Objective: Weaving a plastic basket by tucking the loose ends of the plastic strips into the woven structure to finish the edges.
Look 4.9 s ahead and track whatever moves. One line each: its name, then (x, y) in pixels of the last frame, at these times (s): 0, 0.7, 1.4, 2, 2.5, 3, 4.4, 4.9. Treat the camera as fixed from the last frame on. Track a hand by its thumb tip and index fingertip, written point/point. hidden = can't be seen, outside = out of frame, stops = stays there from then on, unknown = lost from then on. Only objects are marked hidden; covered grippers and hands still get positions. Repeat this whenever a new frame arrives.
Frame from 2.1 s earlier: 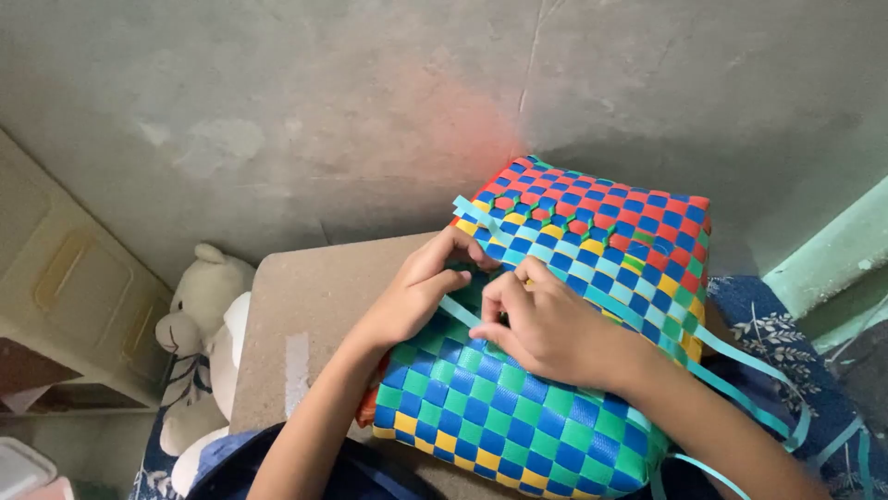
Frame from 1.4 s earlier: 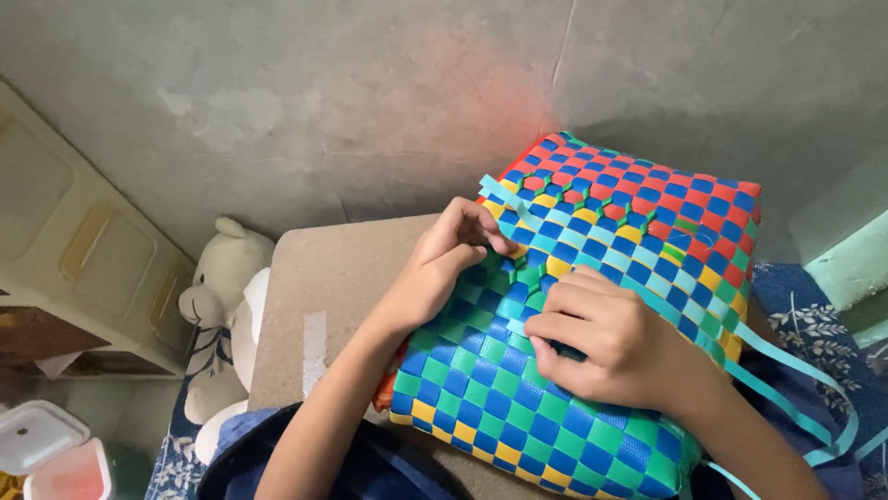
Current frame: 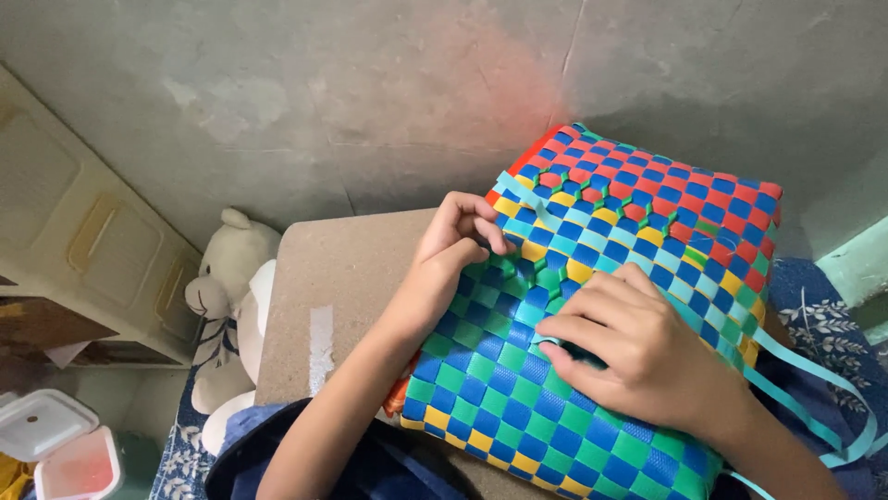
multicolored woven plastic basket: (594, 299) (597, 305) (607, 308) (602, 315) (609, 337) (609, 346) (610, 291) (608, 336)
light blue plastic strip: (542, 337) (532, 338) (534, 342) (539, 344) (556, 372) (492, 358) hidden (501, 372)
left hand: (472, 250)/(493, 213) (480, 256)/(500, 222) (472, 245)/(497, 220) (460, 234)/(475, 218) (452, 260)/(460, 243) (449, 266)/(452, 245) (469, 289)/(478, 268) (492, 311)/(515, 292)
right hand: (550, 352)/(544, 336) (539, 347)/(537, 352) (544, 358)/(541, 350) (552, 361)/(552, 355) (570, 416)/(580, 392) (513, 383)/(512, 384) (483, 287)/(475, 324) (504, 359)/(505, 362)

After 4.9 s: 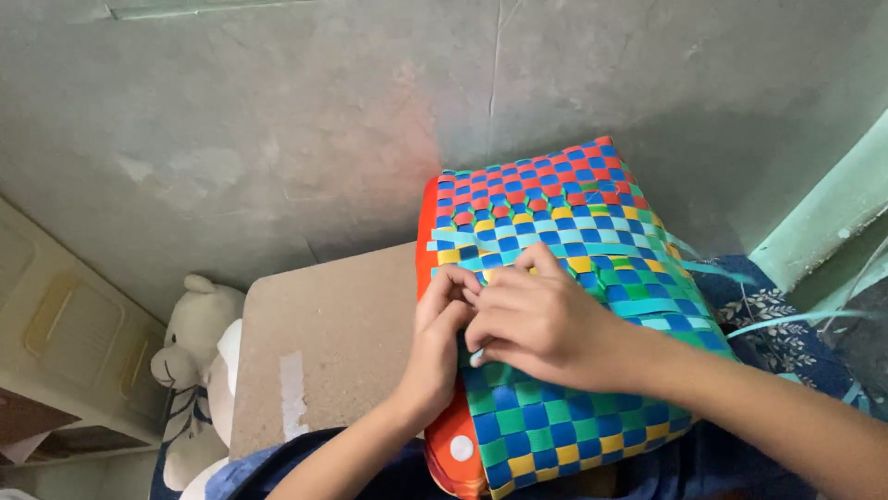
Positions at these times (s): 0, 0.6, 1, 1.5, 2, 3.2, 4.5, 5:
light blue plastic strip: (479, 357) (482, 349) (516, 324) (508, 351) (509, 349) (500, 348) (509, 349) (508, 352)
right hand: (479, 347)/(479, 346) (494, 362)/(489, 332) (527, 332)/(498, 303) (529, 357)/(516, 353) (527, 363)/(516, 356) (522, 361)/(503, 351) (528, 357)/(517, 349) (528, 365)/(515, 358)

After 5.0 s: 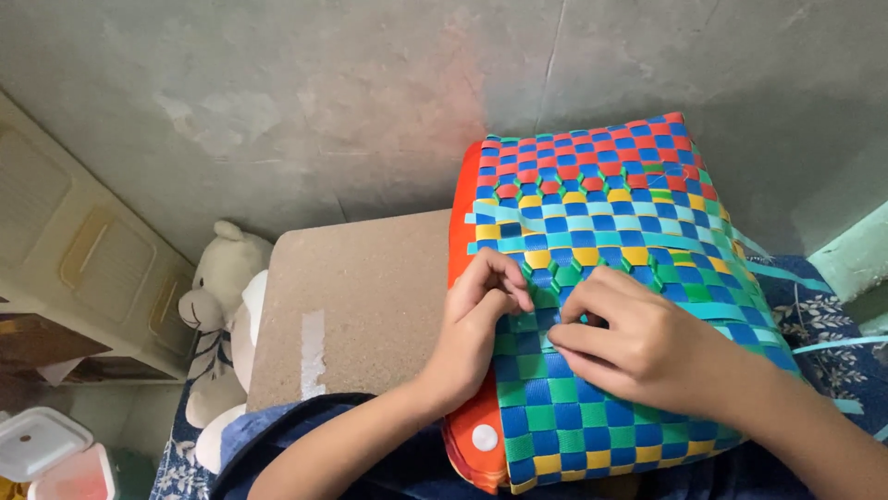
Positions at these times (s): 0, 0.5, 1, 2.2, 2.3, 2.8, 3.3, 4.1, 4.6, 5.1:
light blue plastic strip: (548, 337) (546, 340) (550, 341) (537, 352) (541, 358) (537, 358) (542, 334) (531, 337) (528, 340) (537, 327)
left hand: (505, 297)/(523, 284) (506, 297)/(522, 283) (507, 298)/(526, 286) (510, 301)/(526, 287) (508, 298)/(525, 287) (509, 298)/(524, 287) (506, 297)/(520, 287) (492, 293)/(506, 277) stops
right hand: (568, 354)/(556, 345) (566, 349)/(557, 340) (573, 348)/(555, 340) (547, 352)/(534, 346) (549, 360)/(541, 352) (543, 359)/(556, 357) (546, 331)/(560, 339) (536, 334)/(548, 337) (534, 341)/(549, 345) (546, 340)/(565, 355)

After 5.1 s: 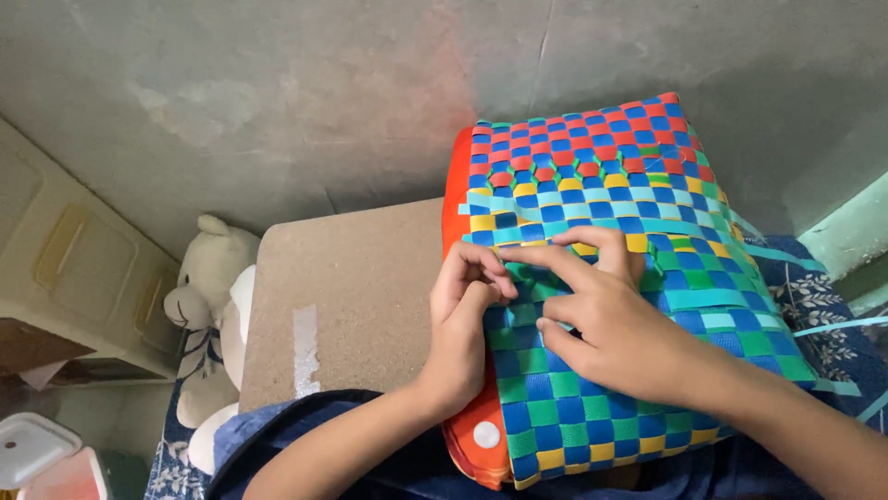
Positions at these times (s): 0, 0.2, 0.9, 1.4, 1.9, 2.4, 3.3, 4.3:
light blue plastic strip: (534, 318) (534, 319) (530, 322) (526, 322) (522, 322) (518, 309) (516, 318) (520, 324)
left hand: (488, 290)/(501, 270) (487, 292)/(500, 272) (475, 296)/(481, 277) (477, 299)/(483, 280) (480, 300)/(483, 280) (475, 285)/(479, 268) stops
right hand: (543, 330)/(563, 345) (546, 328)/(564, 345) (552, 334)/(565, 350) (545, 336)/(552, 344) (532, 340)/(541, 335) (529, 322)/(537, 319) (526, 328)/(540, 339) outside

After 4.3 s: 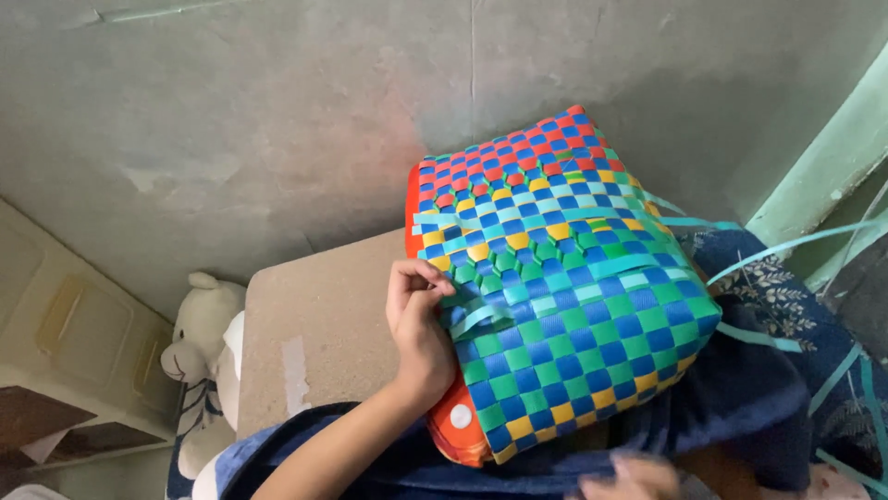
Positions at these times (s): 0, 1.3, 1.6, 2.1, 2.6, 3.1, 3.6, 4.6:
multicolored woven plastic basket: (548, 281) (548, 302) (553, 310) (561, 320) (538, 289) (542, 291) stops
navy blue blanket: (541, 469) (517, 459) (505, 457) (488, 465) (500, 475) (503, 485) (518, 488) outside
left hand: (434, 291)/(434, 278) (421, 295)/(425, 283) (426, 292)/(427, 286) (428, 290)/(437, 287) (411, 286)/(411, 279) (414, 294)/(415, 280) (410, 301)/(411, 286) (419, 297)/(417, 289)
right hand: (572, 494)/(587, 483) (751, 369)/(798, 375) (742, 364)/(791, 374) (751, 365)/(795, 372) (774, 382)/(800, 387) (783, 378)/(795, 374) (785, 383)/(793, 387) (769, 375)/(787, 380)

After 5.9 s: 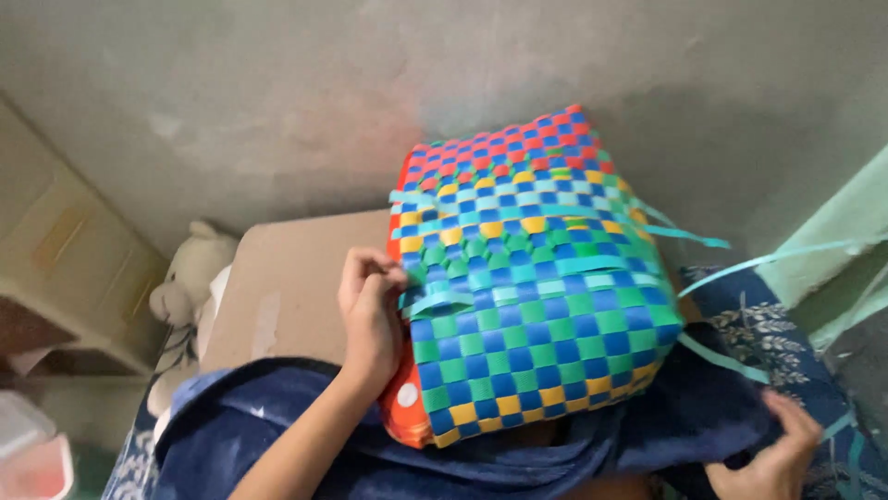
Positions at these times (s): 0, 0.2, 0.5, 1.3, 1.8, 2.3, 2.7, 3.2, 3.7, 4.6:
multicolored woven plastic basket: (530, 275) (530, 283) (514, 270) (518, 268) (528, 267) (520, 263) (515, 261) (520, 269) stops
light blue plastic strip: (441, 300) (441, 300) (451, 301) (430, 304) (445, 307) (447, 320) (446, 310) (446, 329) (467, 337) (493, 340)
navy blue blanket: (472, 469) (331, 387) stops
left hand: (388, 281)/(388, 267) (441, 309)/(454, 286) (422, 339)/(426, 305) (387, 306)/(420, 262) (414, 329)/(404, 291) (415, 315)/(425, 302) (422, 298)/(418, 287) (413, 320)/(422, 289) (416, 338)/(420, 300) (417, 342)/(417, 308)
right hand: (705, 435)/(773, 401) (766, 467)/(766, 435) (615, 419)/(607, 405) (499, 326)/(506, 328) (476, 312)/(489, 333) (467, 322)/(473, 323) (462, 313)/(476, 306) (462, 337)/(449, 309) (485, 320)/(470, 314) (506, 337)/(483, 326)

